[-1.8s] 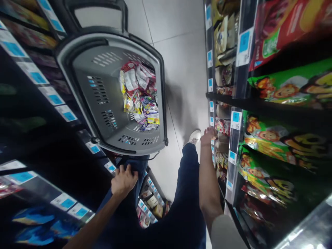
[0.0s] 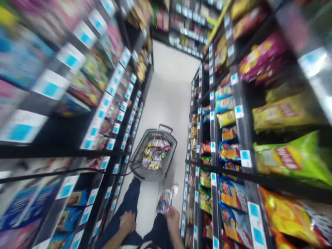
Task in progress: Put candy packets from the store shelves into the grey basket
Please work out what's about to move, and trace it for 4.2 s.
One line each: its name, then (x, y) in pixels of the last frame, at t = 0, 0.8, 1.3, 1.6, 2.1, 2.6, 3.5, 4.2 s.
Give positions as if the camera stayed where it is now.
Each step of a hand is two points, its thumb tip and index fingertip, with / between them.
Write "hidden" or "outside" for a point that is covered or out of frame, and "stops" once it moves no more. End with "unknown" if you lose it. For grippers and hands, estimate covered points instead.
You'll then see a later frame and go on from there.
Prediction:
purple and white candy packet: (165, 201) (182, 208) (177, 199) (169, 198) (167, 195) (174, 190) (157, 204) (157, 203)

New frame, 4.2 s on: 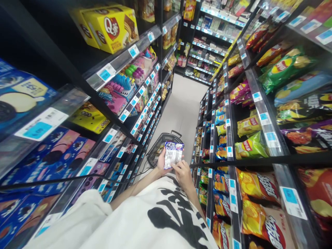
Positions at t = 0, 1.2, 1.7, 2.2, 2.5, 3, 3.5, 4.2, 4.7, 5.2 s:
purple and white candy packet: (173, 155) (176, 160) (191, 168) (199, 180) (217, 193) (206, 181) (202, 156) (184, 130) (195, 101) (185, 96)
left hand: (167, 146)/(180, 148) (178, 152)/(182, 148) (187, 177)/(189, 157) (184, 187)/(195, 170) (201, 200)/(203, 183) (203, 183)/(199, 176) (196, 152)/(193, 153) (177, 128)/(178, 132) (193, 101)/(192, 104) (180, 102)/(179, 103)
right hand: (175, 167)/(169, 164) (176, 167)/(181, 156) (194, 164)/(188, 161) (214, 181)/(206, 176) (232, 194)/(222, 186) (210, 179)/(208, 174) (205, 156)/(203, 155) (185, 129)/(183, 129) (195, 100)/(190, 101) (186, 96)/(183, 96)

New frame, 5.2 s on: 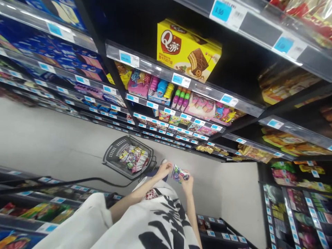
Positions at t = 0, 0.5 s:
purple and white candy packet: (181, 174) (186, 160)
left hand: (172, 167)/(173, 166) (174, 139)/(174, 134)
right hand: (179, 175)/(182, 171) (187, 160)/(187, 159)

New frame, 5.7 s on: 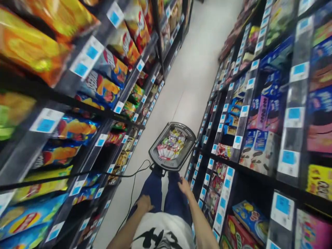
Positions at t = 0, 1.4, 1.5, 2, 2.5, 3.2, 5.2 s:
purple and white candy packet: (174, 139) (173, 139) (174, 142) (174, 161) (147, 212) outside outside
right hand: (179, 182)/(178, 177) (171, 145)/(170, 144) (171, 146)/(170, 145) (171, 169)/(170, 169) (145, 210)/(145, 208) outside outside

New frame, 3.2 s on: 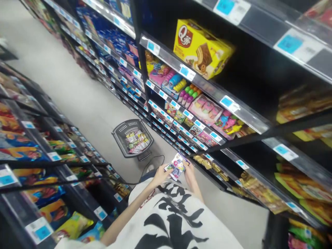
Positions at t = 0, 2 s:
purple and white candy packet: (177, 167) (147, 167)
left hand: (173, 169)/(173, 166) (149, 167)/(152, 161)
right hand: (184, 159)/(183, 158) (166, 157)/(162, 163)

